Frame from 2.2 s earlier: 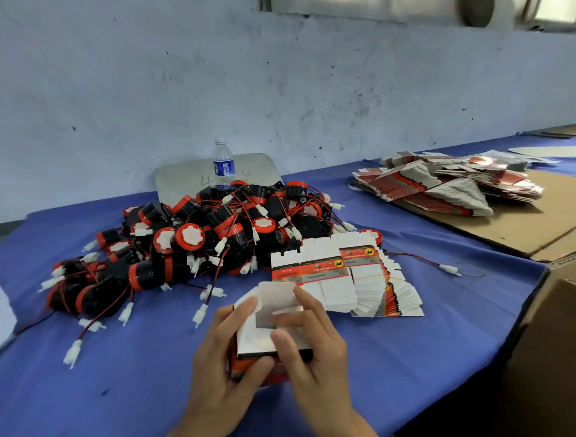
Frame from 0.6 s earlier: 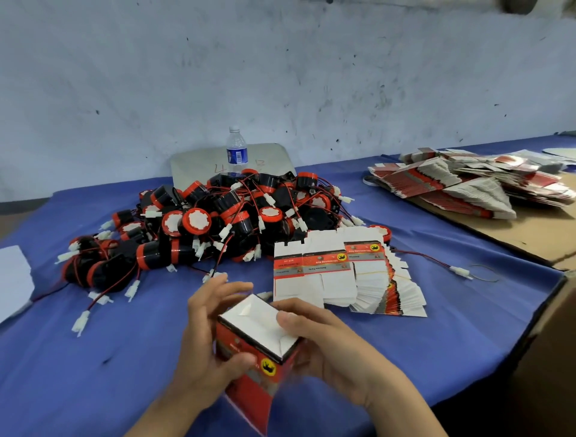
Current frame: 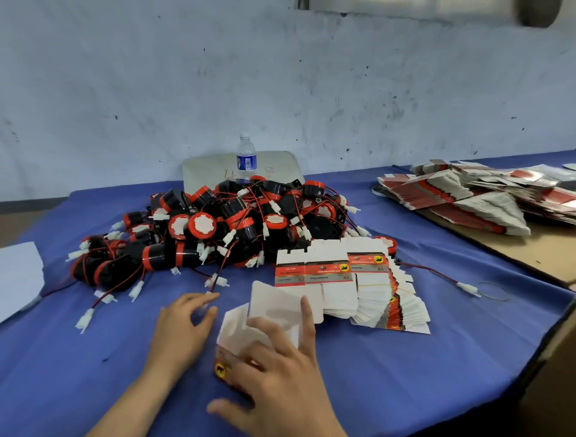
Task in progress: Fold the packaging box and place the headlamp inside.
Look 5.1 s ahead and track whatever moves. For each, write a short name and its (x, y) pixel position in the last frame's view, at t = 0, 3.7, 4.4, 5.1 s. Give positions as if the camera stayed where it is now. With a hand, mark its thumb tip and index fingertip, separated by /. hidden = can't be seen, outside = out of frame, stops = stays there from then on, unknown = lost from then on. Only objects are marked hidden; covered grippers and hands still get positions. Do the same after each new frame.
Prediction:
red and white packaging box: (256, 342) (268, 348) (270, 355) (267, 356)
black and red headlamp: hidden (286, 274) (268, 350) (267, 350)
left hand: (216, 307)/(220, 292) (285, 386)/(258, 286) (289, 379)/(262, 283) (290, 373)/(265, 282)
right hand: (207, 411)/(220, 367) (290, 291)/(297, 251) (276, 349)/(262, 344) (270, 342)/(257, 343)

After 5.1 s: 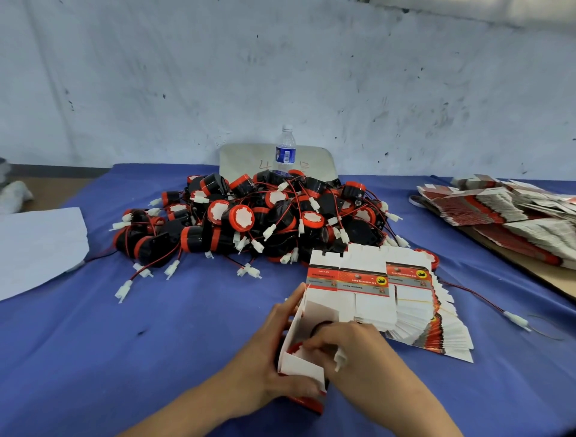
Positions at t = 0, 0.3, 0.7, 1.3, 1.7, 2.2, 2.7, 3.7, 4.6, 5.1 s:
red and white packaging box: (304, 359) (307, 355) (306, 356) (303, 357) (306, 358) (309, 363) (317, 361) (304, 356) (308, 334) (312, 332)
black and red headlamp: (302, 351) (308, 355) (306, 354) (306, 350) (310, 351) (311, 354) (317, 355) (313, 358) hidden hidden
left hand: (327, 380)/(307, 282) (326, 379)/(303, 281) (328, 380)/(305, 281) (326, 378)/(305, 280) (328, 379)/(312, 285) (328, 374)/(315, 288) (325, 364)/(312, 285) (298, 328)/(293, 284) (301, 338)/(311, 335) (303, 360)/(315, 342)
right hand: (306, 344)/(292, 342) (348, 317)/(347, 312) (329, 312)/(320, 298) (317, 324)/(308, 319) (316, 324)/(297, 319) (320, 345)/(300, 334) (311, 336)/(318, 284) (318, 344)/(317, 324) (302, 347)/(309, 337) (308, 346)/(315, 328)

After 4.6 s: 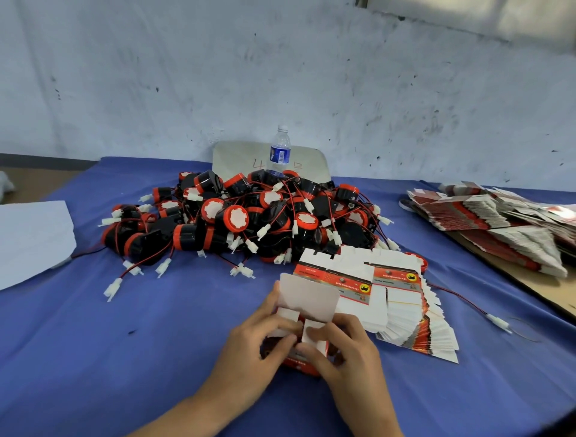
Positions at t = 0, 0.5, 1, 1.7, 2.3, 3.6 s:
red and white packaging box: (301, 335) (306, 333) (304, 331) (306, 332) (324, 362) (313, 350)
left hand: (294, 339)/(305, 335) (295, 360)/(309, 343) (295, 352)/(306, 354) (295, 352)/(311, 329) (324, 380)/(328, 364) (287, 336)/(298, 336)
right hand: (296, 347)/(302, 338) (301, 347)/(309, 329) (302, 348)/(307, 333) (305, 336)/(306, 333) (334, 310)/(323, 315) (306, 362)/(298, 329)

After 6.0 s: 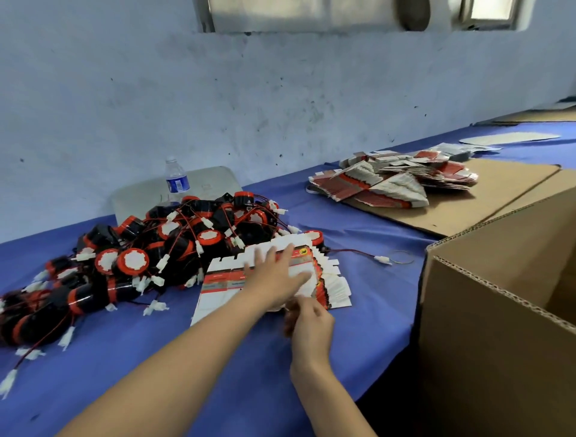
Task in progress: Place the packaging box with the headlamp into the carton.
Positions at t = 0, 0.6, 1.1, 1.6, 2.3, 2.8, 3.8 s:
red and white packaging box: (243, 284) (235, 294) (220, 286) (235, 286) (210, 308) (215, 324) (202, 333)
left hand: (306, 272)/(287, 243) (240, 321)/(218, 280) (231, 324)/(174, 269) (236, 342)/(220, 286) (203, 316)/(196, 267) (213, 318)/(213, 277) (192, 316)/(203, 289)
right hand: (297, 304)/(286, 312) (280, 300)/(273, 296) (241, 294)/(245, 277) (234, 285)/(255, 244) (203, 305)/(236, 257) (223, 289)/(218, 274) (219, 307)/(218, 283)

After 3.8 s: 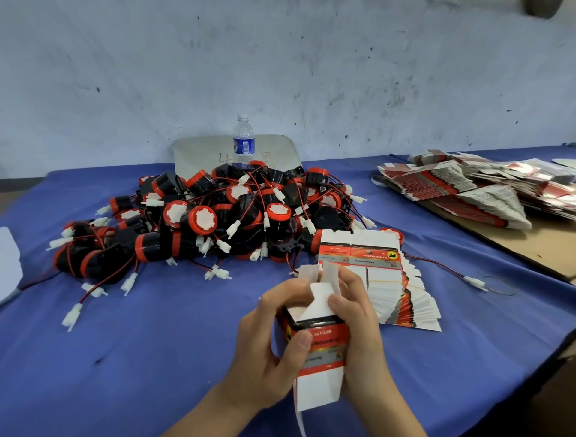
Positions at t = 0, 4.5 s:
red and white packaging box: (315, 335) (339, 300)
left hand: (308, 313)/(316, 280) (266, 284)/(253, 237)
right hand: (327, 305)/(317, 272) (321, 340)/(305, 282)

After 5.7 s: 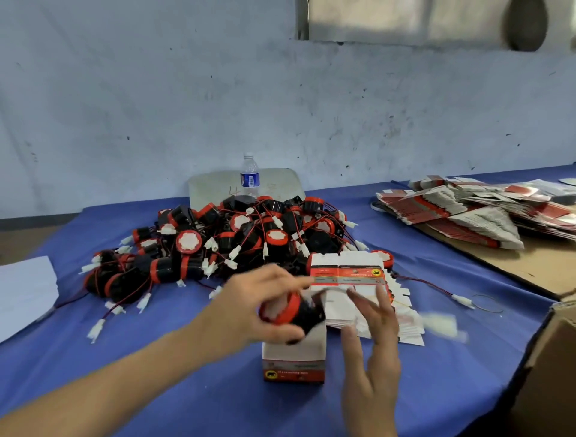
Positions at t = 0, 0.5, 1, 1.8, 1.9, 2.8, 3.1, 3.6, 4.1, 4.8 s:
red and white packaging box: (294, 353) (284, 331) (283, 335) (285, 337) (285, 337) (288, 336) (288, 338) (292, 335) (303, 334) (300, 333)
black and red headlamp: (292, 311) (277, 323) (273, 334) (274, 340) (274, 340) (285, 341) (285, 341) (287, 338) (299, 338) hidden
left hand: (304, 330)/(312, 282) (294, 327)/(299, 298) (289, 337)/(293, 323) (296, 347)/(277, 351) (296, 347)/(280, 350) (296, 350)/(300, 304) (295, 347)/(300, 302) (295, 344)/(278, 295) (301, 354)/(305, 314) (292, 343)/(299, 336)
right hand: (342, 319)/(363, 284) (342, 322)/(369, 299) (325, 313)/(351, 297) (308, 307)/(324, 297) (312, 308)/(319, 297) (304, 313)/(296, 300) (308, 312)/(303, 301) (308, 328)/(313, 329) (320, 330)/(321, 301) (299, 338)/(306, 332)

